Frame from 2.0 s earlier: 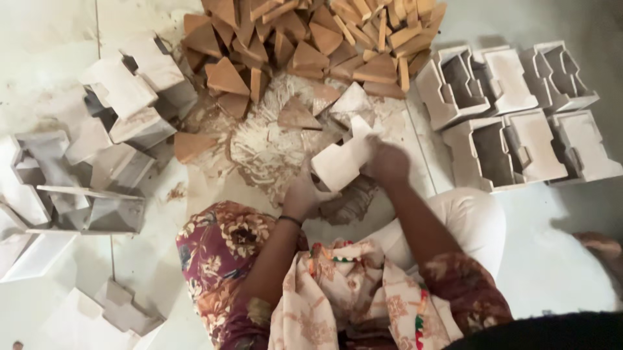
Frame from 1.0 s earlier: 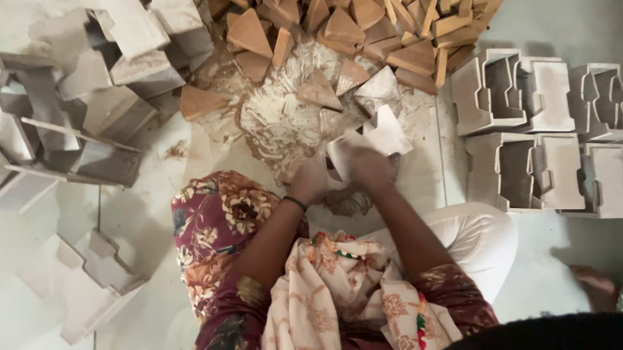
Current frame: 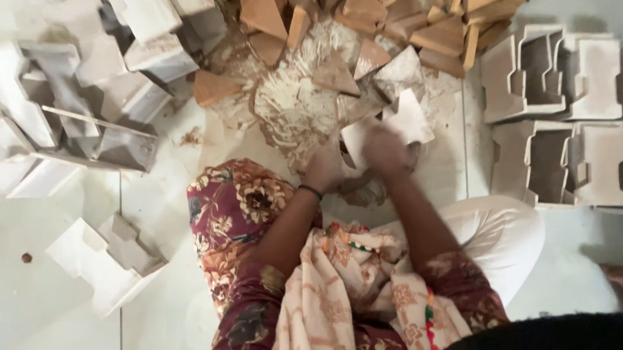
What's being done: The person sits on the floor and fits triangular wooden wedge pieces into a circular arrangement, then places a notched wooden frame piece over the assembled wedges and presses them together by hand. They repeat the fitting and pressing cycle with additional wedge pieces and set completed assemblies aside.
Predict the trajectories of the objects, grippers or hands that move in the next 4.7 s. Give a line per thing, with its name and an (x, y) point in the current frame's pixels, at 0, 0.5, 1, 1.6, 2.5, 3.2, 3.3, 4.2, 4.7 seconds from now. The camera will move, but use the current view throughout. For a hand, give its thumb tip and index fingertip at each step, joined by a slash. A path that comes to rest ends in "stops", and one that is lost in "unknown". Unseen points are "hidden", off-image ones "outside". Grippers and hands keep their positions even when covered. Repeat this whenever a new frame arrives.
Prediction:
small folded sandpaper piece: (370, 128) (351, 143) (362, 147) (430, 125) (417, 117) (353, 140) (390, 113) (383, 112) (393, 123)
left hand: (364, 172)/(340, 126) (357, 153)/(348, 120) (369, 161)/(344, 124) (369, 177)/(346, 130) (367, 177)/(346, 131) (369, 175)/(336, 127) (370, 176)/(339, 127) (370, 172)/(345, 129) (368, 168)/(341, 123)
right hand: (371, 139)/(373, 138) (350, 153)/(349, 142) (375, 159)/(373, 146) (426, 144)/(426, 129) (405, 149)/(410, 131) (366, 150)/(369, 140) (384, 130)/(385, 128) (397, 120)/(386, 107) (394, 136)/(395, 120)

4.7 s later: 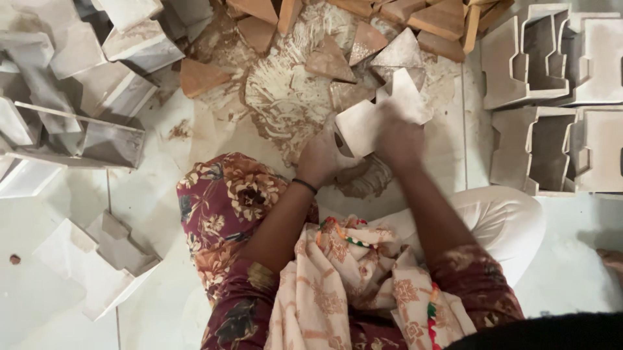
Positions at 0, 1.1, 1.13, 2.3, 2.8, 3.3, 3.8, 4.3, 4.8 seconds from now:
small folded sandpaper piece: (386, 112) hidden hidden (367, 114) (410, 85) (428, 97) (421, 109) (420, 103) (392, 110)
right hand: (386, 125)/(388, 109) (366, 134)/(365, 128) (361, 138)/(362, 131) (371, 122)/(372, 110) (413, 102)/(409, 85) (420, 115)/(421, 97) (421, 123)/(422, 111) (418, 112)/(419, 106) (386, 134)/(389, 124)

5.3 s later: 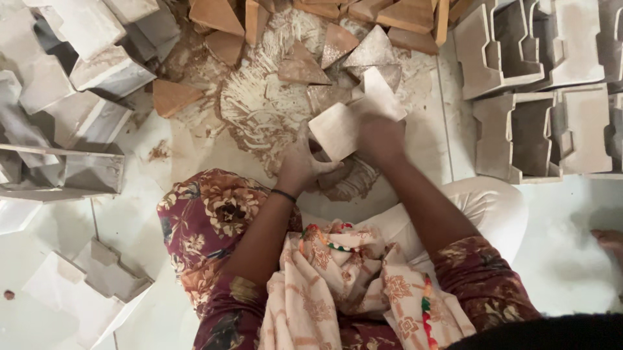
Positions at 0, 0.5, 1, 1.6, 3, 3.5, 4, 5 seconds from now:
white notched U-shaped wooden frame: (354, 117) (359, 113) (359, 113) (358, 124) (354, 124) (368, 114) (362, 111) (348, 124)
small folded sandpaper piece: (358, 110) (327, 130) (361, 111) (403, 87) (364, 93) (323, 136) (372, 129) (378, 97)
left hand: (339, 165)/(307, 119) (340, 166)/(307, 121) (338, 167)/(307, 125) (343, 170)/(309, 124) (346, 170)/(310, 121) (343, 163)/(314, 124) (347, 157)/(318, 125) (311, 172)/(288, 134)
right hand: (362, 131)/(364, 128) (337, 139)/(338, 132) (335, 141)/(340, 132) (395, 105)/(397, 92) (364, 100)/(366, 95) (338, 153)/(349, 148) (369, 147)/(368, 139) (373, 142)/(379, 96)

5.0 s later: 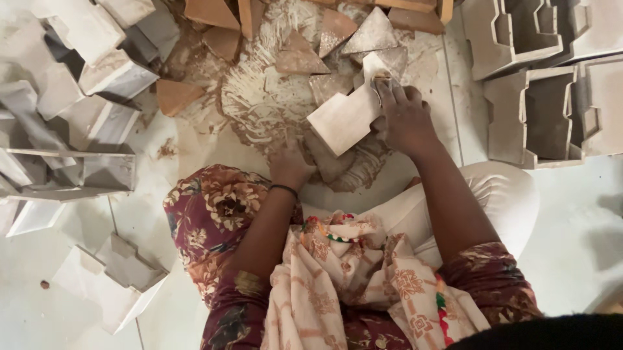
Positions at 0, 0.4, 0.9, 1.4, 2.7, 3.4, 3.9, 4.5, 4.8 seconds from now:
white notched U-shaped wooden frame: (350, 112) (355, 111) (348, 96) (346, 95) (367, 100) (341, 138) (333, 134) (336, 144) (334, 137)
small folded sandpaper piece: (381, 82) (403, 78) (390, 99) (389, 94) hidden hidden hidden (397, 72) (396, 76)
brown triangular wedge: (310, 151) (302, 138) (306, 136) (307, 128) (303, 118) (296, 126) stops
left hand: (316, 162)/(292, 125) (314, 145)/(284, 119) (316, 146)/(285, 128) (311, 131)/(286, 112) (308, 113)/(293, 105) (323, 146)/(316, 127) (305, 125)/(290, 117) (308, 131)/(297, 121) (317, 135)/(291, 121)
right hand: (377, 130)/(382, 81) (396, 99)/(397, 80) (378, 112)/(381, 106) (384, 107)/(387, 97) (404, 123)/(415, 111) (383, 139)/(404, 125) (379, 143)/(393, 142) (388, 78)/(394, 80) (394, 73)/(397, 80)

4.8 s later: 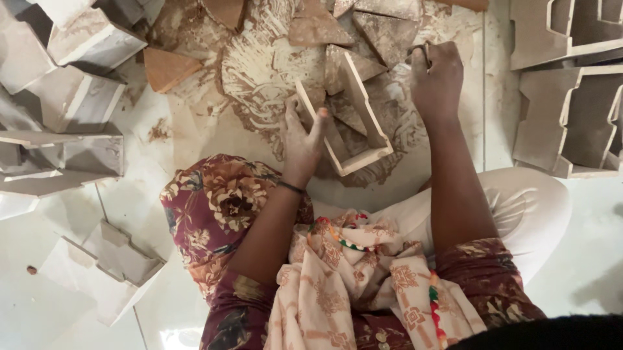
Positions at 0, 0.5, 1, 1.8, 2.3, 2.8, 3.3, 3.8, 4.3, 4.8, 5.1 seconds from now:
white notched U-shaped wooden frame: (344, 119) (346, 81) (367, 80) (341, 93) (339, 107) (205, 47) (254, 64) (253, 60) (259, 55) stops
small folded sandpaper piece: (420, 52) (414, 67) (425, 78) (418, 83) (399, 90) (372, 64) (345, 61) (373, 57) (354, 50) (384, 73) (377, 83)
dusty tan triangular wedge: (352, 68) (352, 68) (352, 68) (352, 68) (352, 68) (343, 67) (313, 75) (338, 69) (317, 86) (354, 104) (349, 110)
left hand: (325, 115)/(297, 98) (347, 121)/(303, 69) (352, 125)/(361, 87) (359, 134)/(348, 100) (309, 110)/(277, 82) (189, 98)/(172, 83) (226, 96)/(211, 83) (231, 91)/(214, 79) (239, 86)/(219, 75) stops
right hand: (418, 50)/(420, 58) (420, 61)/(409, 66) (428, 78)/(412, 80) (417, 83)/(410, 80) (396, 93)/(393, 90) (364, 89)/(377, 59) (342, 93)/(347, 54) (359, 79)/(372, 54) (353, 73)/(353, 49) (392, 98)/(382, 68) (381, 112)/(378, 77)

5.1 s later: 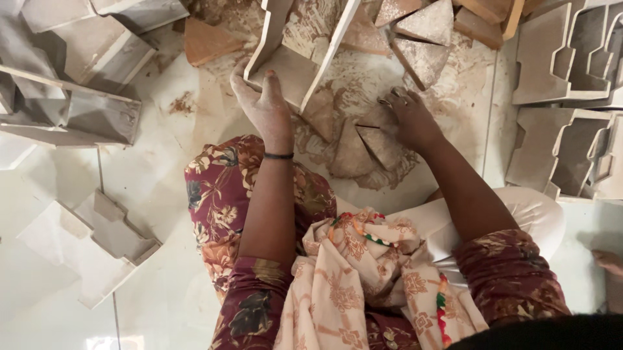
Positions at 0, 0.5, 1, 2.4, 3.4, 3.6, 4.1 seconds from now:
small folded sandpaper piece: (386, 100) (377, 113) (445, 65) (380, 96) (434, 32) (416, 41) (348, 90)
white-dusted triangular wedge: (429, 23) (429, 23) (429, 23) (429, 23) (416, 53) (396, 68) (353, 107)
speckled dusty triangular wedge: (422, 59) (422, 59) (421, 59) (370, 99) (377, 107) stops
dusty tan triangular wedge: (378, 116) (384, 121) (390, 128) stops
left hand: (270, 75)/(249, 61) (271, 76)/(252, 61) (271, 81)/(251, 68) (276, 85)/(259, 71) (273, 94)/(256, 86) (273, 93)/(255, 83) (277, 88)/(256, 80)
right hand: (386, 127)/(388, 95) (369, 154)/(376, 109) (413, 76)/(446, 55) (392, 112)/(375, 100) (436, 63)/(424, 30) (420, 77)/(396, 64) (365, 109)/(338, 94)

